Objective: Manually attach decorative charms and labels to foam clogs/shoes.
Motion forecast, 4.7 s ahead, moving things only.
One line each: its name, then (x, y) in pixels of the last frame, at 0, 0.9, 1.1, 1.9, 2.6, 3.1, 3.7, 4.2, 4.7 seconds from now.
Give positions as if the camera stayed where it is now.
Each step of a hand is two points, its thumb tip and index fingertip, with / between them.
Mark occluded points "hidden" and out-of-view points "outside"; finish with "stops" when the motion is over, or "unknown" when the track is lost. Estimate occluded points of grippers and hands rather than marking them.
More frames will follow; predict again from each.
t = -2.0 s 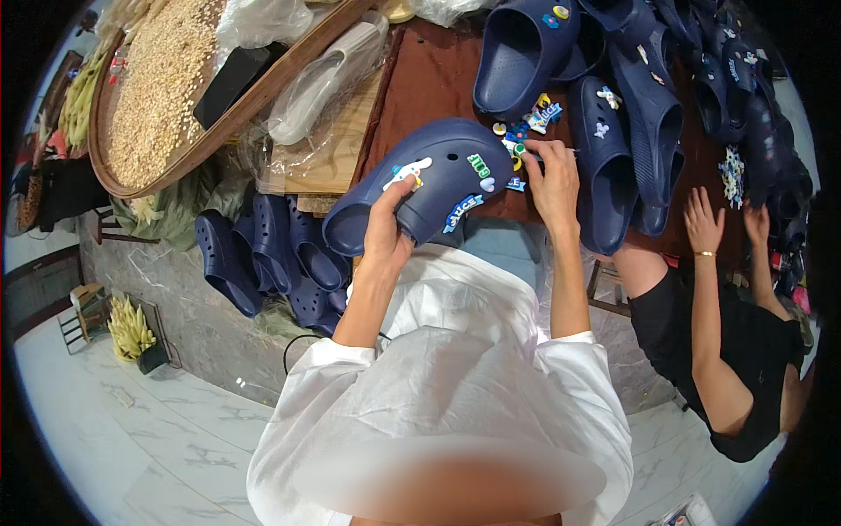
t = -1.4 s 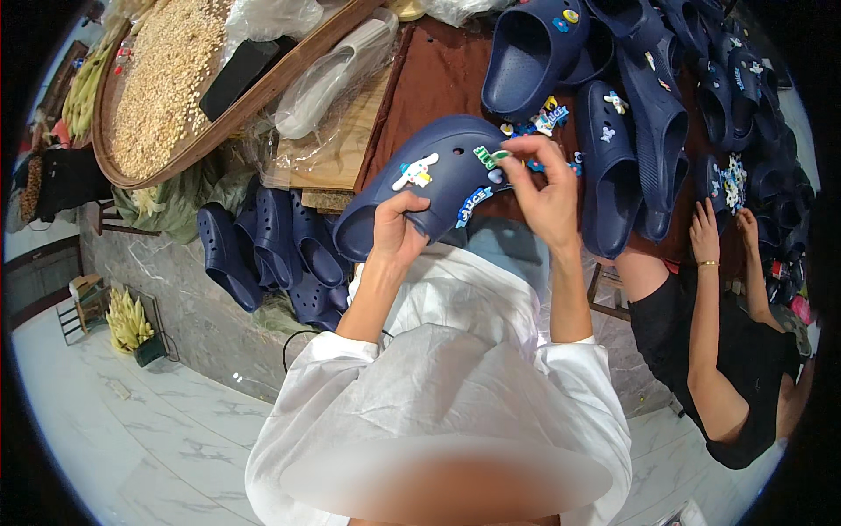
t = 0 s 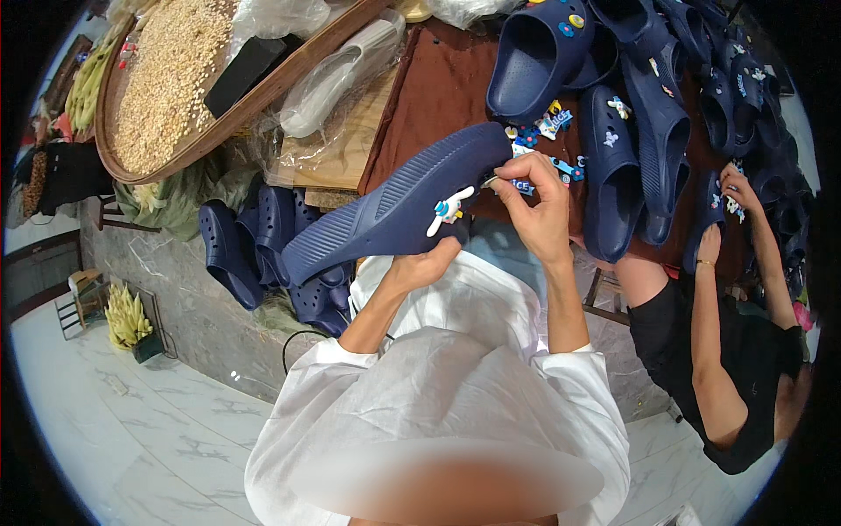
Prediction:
navy clog with bunny, green and Alice charms: (401, 204) (410, 196) (410, 195) (415, 185) (422, 61) outside outside stops
round green charm: (490, 181) (483, 193) (481, 189) (475, 175) outside hidden hidden outside hidden
navy clog with charms: (707, 213) (707, 213) (707, 213) (707, 213) (707, 213) (707, 213) (707, 213) (664, 88) (664, 29)
left hand: (447, 237)/(459, 205) (435, 240)/(444, 205) (438, 241)/(447, 203) (424, 225)/(424, 178) (346, 68)/(364, 55) outside outside (572, 127)/(563, 82) (587, 48)/(567, 15)
right hand: (493, 183)/(503, 179) (480, 193)/(494, 138) (480, 190)/(494, 137) (472, 175)/(486, 132) (547, 168)/(548, 160) (538, 172)/(541, 164) stops

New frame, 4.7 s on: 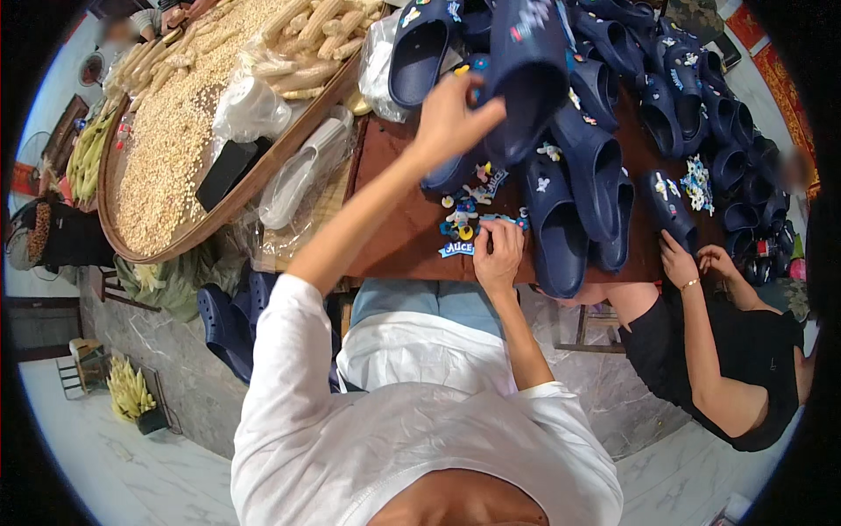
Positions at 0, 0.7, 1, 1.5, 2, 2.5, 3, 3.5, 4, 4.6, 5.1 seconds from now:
navy clog with charms: (528, 72) (435, 66) (435, 66) (435, 66) (435, 66) (435, 66) hidden hidden hidden hidden hidden
navy perforated clog: (261, 313) (261, 313) (261, 313) (261, 313) (233, 308) (390, 269) (397, 267) (382, 275) (379, 292) (376, 301) (383, 289)
white bunny charm with blue hat: hidden hidden hidden hidden (462, 215) (462, 215) (469, 203) (427, 247) (435, 260) (433, 268) (426, 259)
left hand: (498, 108)/(478, 82) (387, 196)/(398, 182) (259, 298)/(253, 289) (255, 308)/(261, 315) (206, 323)/(215, 312) (376, 286)/(384, 280) (364, 264)/(384, 243) (383, 288)/(396, 250) (419, 325)/(414, 287) (422, 337)/(410, 292) (393, 302)/(398, 271)
right hand: (483, 232)/(484, 223) (489, 226)/(489, 219) (491, 225)/(491, 217) (490, 230)/(490, 222) (486, 229)/(486, 221) (466, 218)/(468, 202) (472, 211)/(478, 200) (435, 245)/(440, 233) (440, 260)/(448, 247) (438, 268)/(448, 256) (433, 260)/(440, 238)

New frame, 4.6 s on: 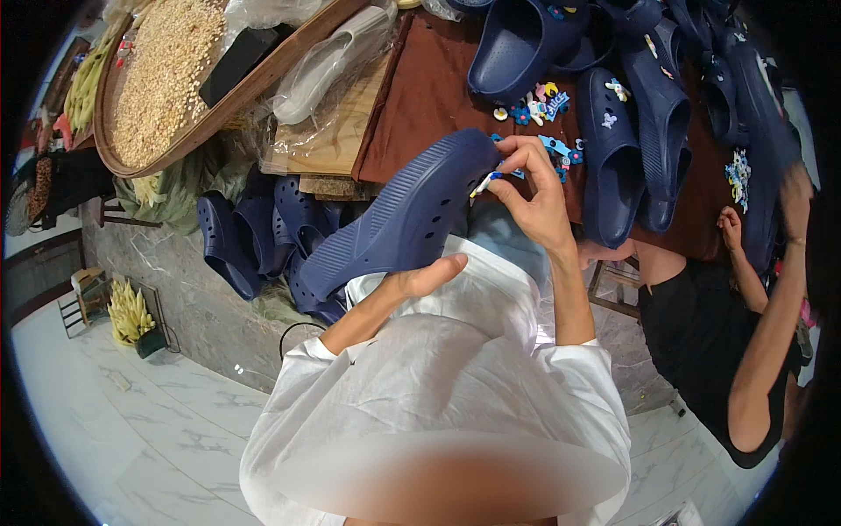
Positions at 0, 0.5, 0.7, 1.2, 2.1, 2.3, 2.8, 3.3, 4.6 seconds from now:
navy perforated clog: (405, 213) (416, 200) (420, 198) (426, 176) (430, 176) (434, 176) (428, 178) (427, 180) (412, 181)
white bunny charm with blue hat: (484, 184) (474, 172) (464, 167) (452, 145) (451, 135) (461, 133) (463, 135) (469, 148) (479, 161)
blue Alice label charm: (508, 168) (508, 168) (508, 168) (508, 168) (504, 176) (477, 177) (472, 182) (469, 192) (462, 201)
navy clog with white character charms: (762, 125) (762, 125) (762, 125) (598, 79) (589, 81) stops
left hand: (457, 263)/(448, 207) (430, 217)/(438, 181) (410, 204)/(424, 170) (405, 186)/(417, 158) (430, 186)/(431, 167) (441, 191)/(440, 174) (442, 193)/(441, 179) (439, 207)/(437, 188) (422, 195)/(420, 173)
right hand: (488, 185)/(502, 173) (482, 175)/(492, 151) (492, 183)/(500, 166) (540, 139)/(576, 124) (503, 183)/(510, 177) (474, 187)/(487, 178) (474, 186)/(480, 176) (469, 187)/(467, 158) (510, 173)/(512, 172)

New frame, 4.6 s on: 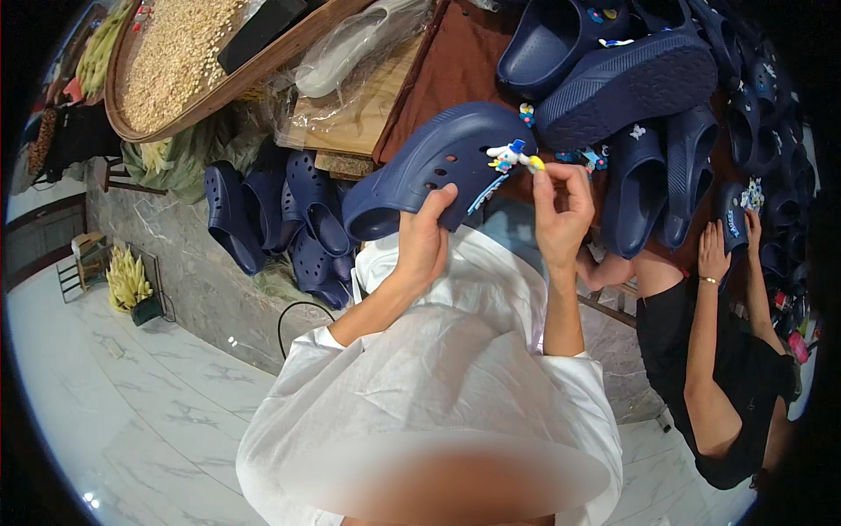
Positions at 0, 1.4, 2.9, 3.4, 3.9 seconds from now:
navy perforated clog: (436, 168) (417, 189) (434, 192) stops
white bunny charm with blue hat: (509, 156) (509, 180) hidden hidden (496, 186)
blue Alice label charm: (486, 195) hidden hidden hidden (468, 217)
round yellow charm: (536, 163) (473, 190) (475, 178) (477, 178) (450, 168)
left hand: (447, 185)/(446, 161) (470, 202)/(467, 185) (428, 184)/(453, 184) (437, 188)/(456, 180) (406, 176)/(426, 170)
right hand: (538, 172)/(539, 171) (479, 198)/(483, 199) (478, 189)/(490, 175) (482, 189)/(484, 167) (527, 182)/(530, 169)

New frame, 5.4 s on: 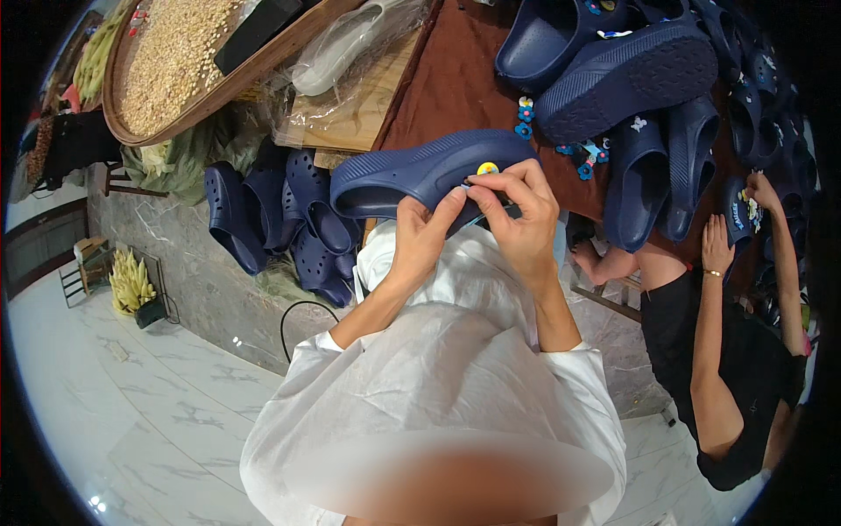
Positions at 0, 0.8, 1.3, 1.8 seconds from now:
navy perforated clog: (431, 175) (445, 172) (443, 159) (440, 159)
round yellow charm: (488, 170) (486, 173) (440, 150) (432, 145)
left hand: (460, 192)/(466, 171) (464, 179)/(464, 171) (424, 151)/(422, 141) (418, 156)/(420, 142)
right hand: (473, 191)/(475, 180) (477, 203)/(474, 177) (556, 154)/(602, 135) (551, 133)/(627, 127)

